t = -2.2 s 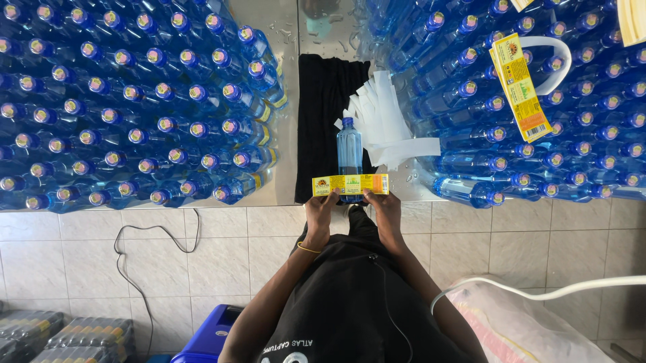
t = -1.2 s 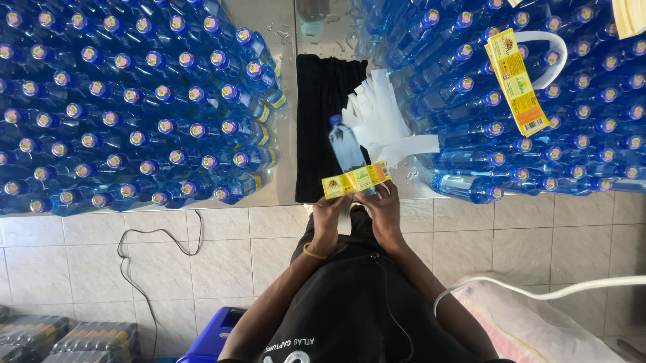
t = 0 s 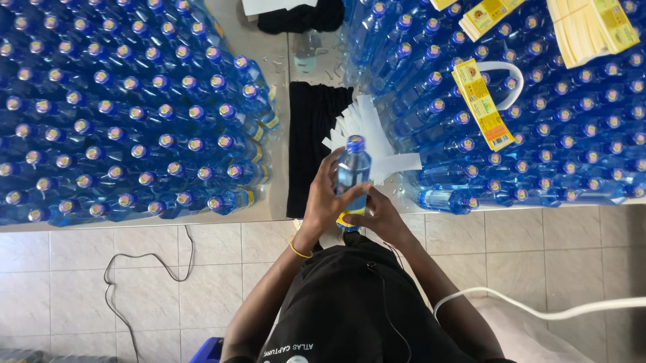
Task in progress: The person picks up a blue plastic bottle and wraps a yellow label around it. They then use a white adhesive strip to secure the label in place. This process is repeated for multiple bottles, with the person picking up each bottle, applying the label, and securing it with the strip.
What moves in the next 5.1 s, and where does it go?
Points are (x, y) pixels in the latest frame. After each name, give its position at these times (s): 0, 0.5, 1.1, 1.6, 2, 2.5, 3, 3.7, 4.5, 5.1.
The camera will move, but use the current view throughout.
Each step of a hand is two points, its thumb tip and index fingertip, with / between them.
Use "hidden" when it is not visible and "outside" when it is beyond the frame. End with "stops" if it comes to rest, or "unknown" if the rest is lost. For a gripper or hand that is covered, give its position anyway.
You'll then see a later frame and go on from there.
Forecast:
blue plastic bottle: (353, 176) (379, 183) (304, 163) (263, 133) stops
yellow label: (352, 214) (351, 206) (292, 176) hidden hidden hidden hidden hidden hidden hidden
blue plastic bottle: hidden hidden hidden hidden hidden (426, 119) (407, 119) (334, 171) (337, 159) (337, 159)
yellow label: (482, 105) (482, 105) (482, 105) (482, 105) (482, 105) (482, 105) (482, 101) (378, 147) (358, 171) (373, 178)
left hand: (371, 191)/(342, 148) (360, 217)/(344, 188) (306, 200)/(273, 178) (271, 175)/(282, 161) (426, 216)/(431, 167) (427, 136)/(418, 98) (419, 127)/(402, 106) (345, 165)/(326, 157) (346, 166)/(346, 161) (356, 168)/(359, 164)
right hand: (342, 222)/(346, 190) (344, 216)/(347, 179) (289, 182)/(306, 151) (281, 180)/(287, 152) (445, 140)/(423, 111) (483, 139)/(493, 126) (501, 132)/(501, 130) (397, 175)/(400, 167) (353, 177)/(363, 158) (364, 180)/(369, 161)

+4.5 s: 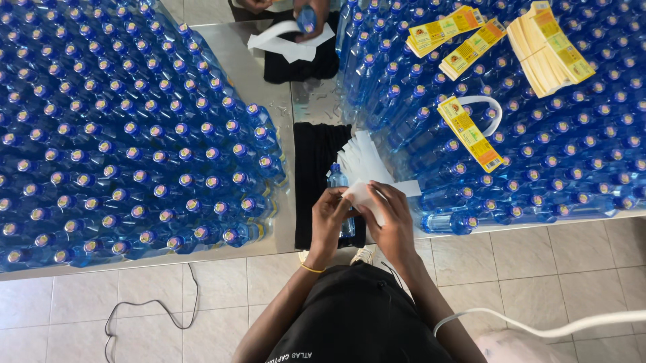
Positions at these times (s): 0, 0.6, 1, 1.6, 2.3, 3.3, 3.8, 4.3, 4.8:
yellow label: (363, 199) (378, 204) (384, 212) (388, 211) (366, 209) (404, 193) (395, 213) (417, 195) (407, 204)
left hand: (352, 195)/(351, 191) (361, 196)/(364, 193) (377, 197)/(377, 192) (382, 199)/(385, 194) (369, 194)/(358, 169) (397, 205)/(400, 188) (387, 194)/(392, 194) (374, 169)/(393, 179) (396, 183)/(404, 190)
right hand: (359, 204)/(367, 186) (369, 206)/(373, 188) (383, 197)/(382, 190) (394, 193)/(388, 190) (402, 194)/(396, 185) (400, 200)/(399, 195) (400, 201)/(395, 200) (433, 205)/(427, 204) (428, 206)/(422, 208)

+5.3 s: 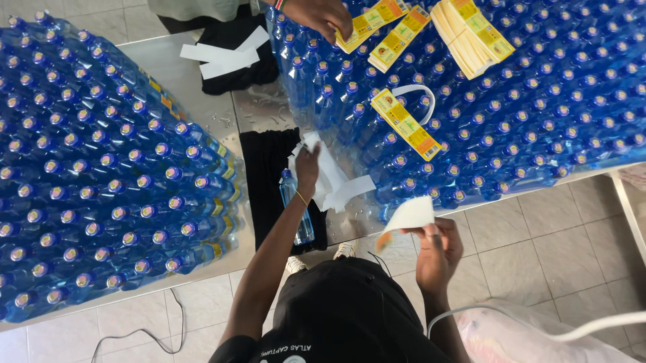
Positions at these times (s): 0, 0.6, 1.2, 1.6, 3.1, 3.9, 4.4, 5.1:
blue plastic bottle: (295, 206) (295, 206) (295, 206) (295, 206) (291, 203) (270, 215) (303, 207) (286, 217)
yellow label: (407, 217) (307, 200) (296, 220) (300, 228) (302, 224) (304, 224) (314, 236) (275, 246)
white backing strip: (312, 144) (333, 156) stops
left hand: (321, 144)/(318, 155) (311, 205)/(310, 199) (288, 225)/(288, 227) (295, 232)/(292, 236) (301, 228)/(295, 232) (288, 211)/(271, 212) (315, 225)/(290, 197) (289, 248)/(260, 228)
right hand: (431, 226)/(428, 222) (311, 206)/(303, 196) (317, 220)/(318, 218) (316, 225)/(321, 222) (300, 232)/(324, 217) (315, 243)/(323, 213) (312, 246)/(313, 214) (271, 254)/(272, 226)

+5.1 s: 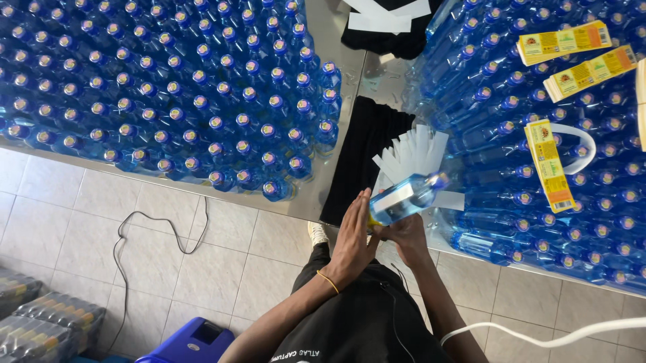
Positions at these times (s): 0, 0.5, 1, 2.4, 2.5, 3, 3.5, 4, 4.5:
blue plastic bottle: (406, 198) (329, 203) (305, 193) stops
yellow label: (374, 218) (320, 212) hidden (316, 193) stops
blue plastic bottle: hidden hidden hidden (457, 107) (443, 116) (376, 156) (412, 162) (418, 173) (396, 187)
yellow label: hidden hidden (552, 163) (553, 170) (520, 184) (363, 218) (398, 217) (417, 233) (430, 210)
black cloth: (359, 156) (359, 156) (359, 156) (359, 156) (359, 156) (359, 156) (390, 172) (387, 162) (387, 162)
pile of white backing strips: (412, 161) (412, 161) (412, 161) (412, 161) (412, 161) (412, 161) (441, 172) (459, 165) (459, 165)
left hand: (381, 226)/(368, 195) (332, 220)/(312, 194) (315, 209)/(323, 205) (455, 119)/(429, 89) (434, 116)/(403, 93) (393, 141)/(375, 129) (426, 150)/(408, 132) (424, 166)/(405, 148) (404, 171)/(382, 152)
right hand: (367, 224)/(377, 198) (324, 216)/(337, 191) (321, 214)/(327, 194) (574, 200)/(582, 195) (535, 215)/(542, 212) (371, 221)/(370, 215) (405, 224)/(407, 223) (425, 247)/(426, 244) (428, 226)/(428, 225)

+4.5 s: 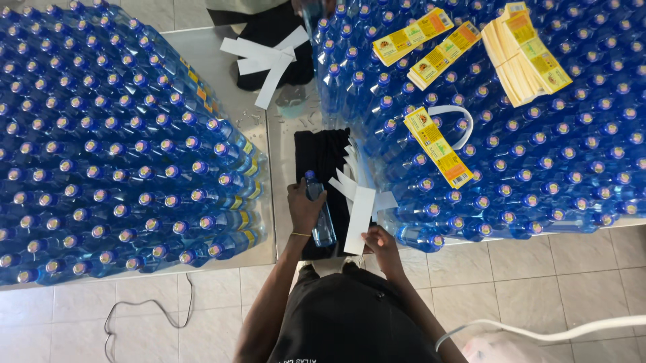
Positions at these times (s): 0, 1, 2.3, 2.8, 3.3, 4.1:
blue plastic bottle: (319, 210) (321, 197) stops
yellow label: (359, 220) (334, 209) (354, 229) (345, 220) (357, 205) (342, 216)
left hand: (325, 190)/(303, 178) (321, 204)/(325, 201) (334, 211)/(340, 209) (332, 212)/(337, 211) (343, 228)/(334, 200) (332, 222)/(330, 216)
right hand: (363, 235)/(364, 234) (334, 220)/(340, 203) (352, 211)/(364, 196) (337, 220)/(340, 205) (379, 196)/(389, 188) (332, 226)/(335, 205)

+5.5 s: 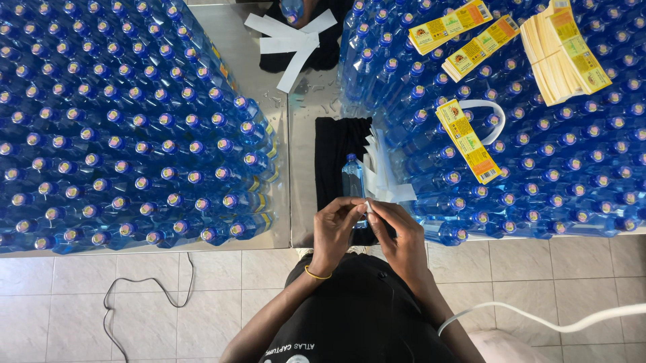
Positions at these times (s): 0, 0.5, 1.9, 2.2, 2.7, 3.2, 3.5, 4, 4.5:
yellow label: (369, 209) (380, 222) (370, 209) (367, 205) (369, 211) (386, 218) (383, 215) (381, 219) (395, 220)
left hand: (365, 206)/(366, 201) (366, 210)/(367, 205) (369, 211)/(368, 205) (369, 212)/(367, 207) (374, 216)/(371, 209) (372, 214)/(374, 209) (367, 212)/(372, 209) (373, 208)/(375, 204) (374, 204)/(376, 204)
right hand: (370, 215)/(367, 200) (367, 224)/(371, 205) (370, 217)/(372, 203) (371, 221)/(372, 209) (376, 222)/(374, 211) (378, 218)/(380, 208) (378, 218)/(383, 196) (380, 211)/(380, 206) (378, 216)/(382, 202)

